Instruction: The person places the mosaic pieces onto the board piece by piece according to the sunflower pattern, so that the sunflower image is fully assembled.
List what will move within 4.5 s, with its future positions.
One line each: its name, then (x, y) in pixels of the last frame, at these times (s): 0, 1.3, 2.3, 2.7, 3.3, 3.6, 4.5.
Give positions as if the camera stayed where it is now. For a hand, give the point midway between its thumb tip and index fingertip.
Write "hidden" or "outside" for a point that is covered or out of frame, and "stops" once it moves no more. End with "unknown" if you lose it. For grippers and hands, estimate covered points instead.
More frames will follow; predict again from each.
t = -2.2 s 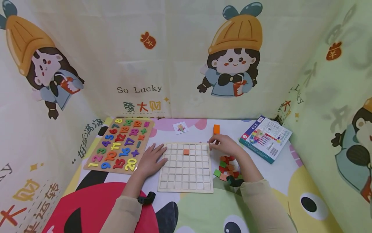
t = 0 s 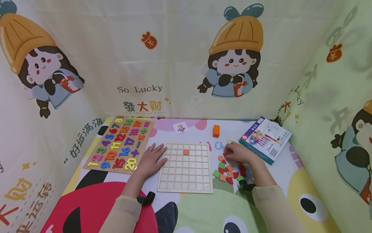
red triangle tile: (225, 155) (198, 146) (180, 152) stops
right hand: (226, 158) (199, 149) (180, 153) (180, 153) (196, 146) (215, 146) (225, 163)

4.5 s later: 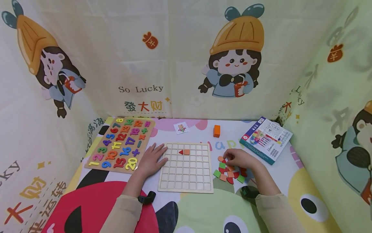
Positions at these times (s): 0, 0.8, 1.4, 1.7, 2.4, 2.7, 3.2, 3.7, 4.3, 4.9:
red triangle tile: (224, 161) (224, 161) (225, 160) (223, 158) (207, 150) (200, 149) (192, 151) stops
right hand: (225, 163) (224, 163) (224, 163) (224, 160) (207, 152) (200, 151) (192, 153) (191, 153) (191, 154) (204, 149)

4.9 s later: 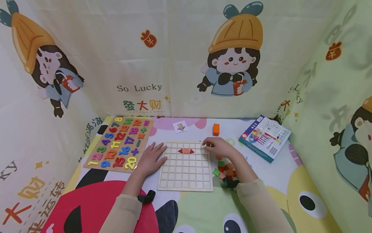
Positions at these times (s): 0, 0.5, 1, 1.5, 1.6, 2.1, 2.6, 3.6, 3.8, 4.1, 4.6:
orange square tile: (230, 166) (230, 166) (230, 166) (230, 166) (230, 166) (231, 164) (228, 158) (188, 154) (183, 154) (180, 156) (180, 156)
right hand: (204, 148) (227, 155) (234, 166) (233, 167) (233, 167) (233, 167) (229, 162) (188, 156) (184, 157) (180, 157) (180, 157)

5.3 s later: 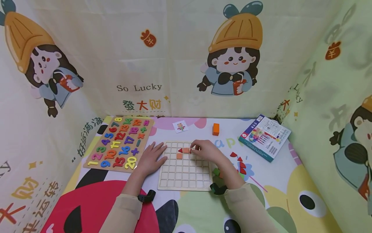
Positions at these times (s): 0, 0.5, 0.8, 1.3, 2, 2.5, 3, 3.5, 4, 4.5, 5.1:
orange round tile: (219, 157) (219, 157) (219, 157) (219, 157) (219, 156) (219, 155) (214, 152) (199, 152) (188, 154) stops
right hand: (191, 151) (215, 146) (221, 151) (219, 158) (218, 158) (219, 157) (213, 155) (199, 155) (187, 157) stops

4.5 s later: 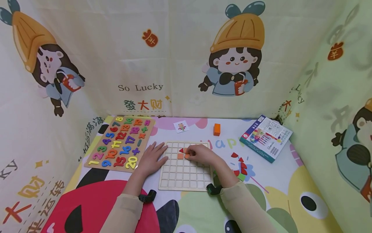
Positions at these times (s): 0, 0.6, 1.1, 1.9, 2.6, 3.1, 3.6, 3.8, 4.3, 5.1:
orange square tile: (231, 172) (231, 172) (231, 172) (231, 172) (231, 172) (231, 170) (223, 160) (215, 156) (198, 154) (193, 156)
right hand: (186, 158) (188, 157) (208, 154) (232, 173) (232, 174) (232, 173) (224, 163) (215, 159) (199, 157) (193, 158)

